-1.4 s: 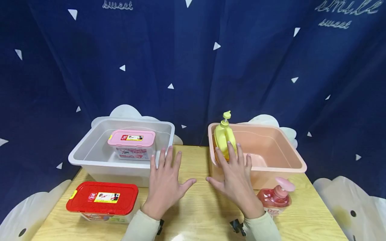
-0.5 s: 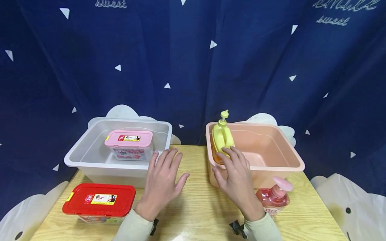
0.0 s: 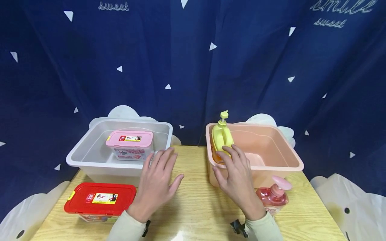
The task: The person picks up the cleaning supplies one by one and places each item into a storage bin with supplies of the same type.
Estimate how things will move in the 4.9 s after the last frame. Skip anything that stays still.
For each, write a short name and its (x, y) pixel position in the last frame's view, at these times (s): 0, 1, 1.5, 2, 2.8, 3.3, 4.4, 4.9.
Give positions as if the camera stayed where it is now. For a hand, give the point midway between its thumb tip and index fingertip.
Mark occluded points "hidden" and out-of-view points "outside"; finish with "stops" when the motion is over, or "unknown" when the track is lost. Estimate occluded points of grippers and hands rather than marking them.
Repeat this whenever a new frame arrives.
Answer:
left hand: (180, 164) (149, 164) (138, 165) (135, 169) stops
right hand: (218, 160) (218, 167) (224, 181) (225, 186) (270, 206) (295, 196) (278, 187) (278, 185)

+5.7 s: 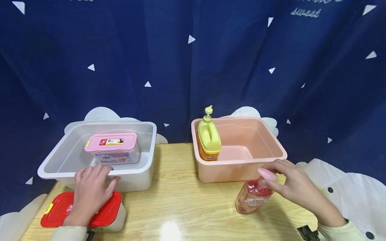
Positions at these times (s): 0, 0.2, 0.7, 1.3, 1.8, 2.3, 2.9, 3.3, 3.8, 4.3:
pink pump bottle of dish soap: (253, 195) (253, 195) (253, 195) (253, 195) (251, 195) (251, 193) (253, 193) (257, 187) (263, 182) (272, 180)
right hand: (262, 176) (262, 175) (261, 174) (263, 173) (263, 173) (264, 174) (270, 174) (274, 169) (283, 162) (293, 154)

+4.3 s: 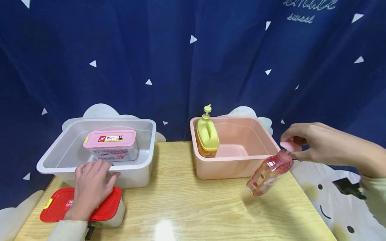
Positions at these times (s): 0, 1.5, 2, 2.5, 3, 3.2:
pink pump bottle of dish soap: (270, 172) (282, 153) (283, 148) (281, 140) (277, 134) (275, 131)
right hand: (288, 150) (303, 124) (304, 114) (301, 105) (293, 100) (288, 99)

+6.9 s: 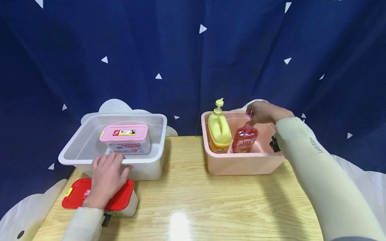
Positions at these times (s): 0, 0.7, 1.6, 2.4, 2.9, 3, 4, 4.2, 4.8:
left hand: (129, 163) (129, 163) (130, 163) (129, 163) (130, 163) (134, 162) (191, 183) (191, 179) (207, 171)
right hand: (248, 122) (249, 116) (223, 132) (198, 173) (197, 175) (197, 177) (214, 173) (221, 170) (248, 158)

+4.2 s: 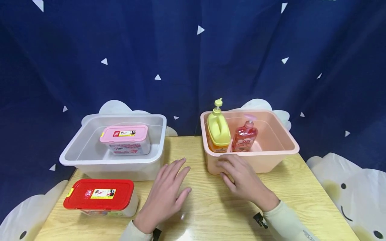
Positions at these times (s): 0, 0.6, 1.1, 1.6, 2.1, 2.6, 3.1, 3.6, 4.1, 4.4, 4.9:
left hand: (191, 178) (207, 170) (219, 176) (215, 182) (200, 185) (176, 185) (143, 186) (114, 190) (100, 193) (98, 195) (100, 192)
right hand: (221, 169) (247, 156) (249, 152) stops

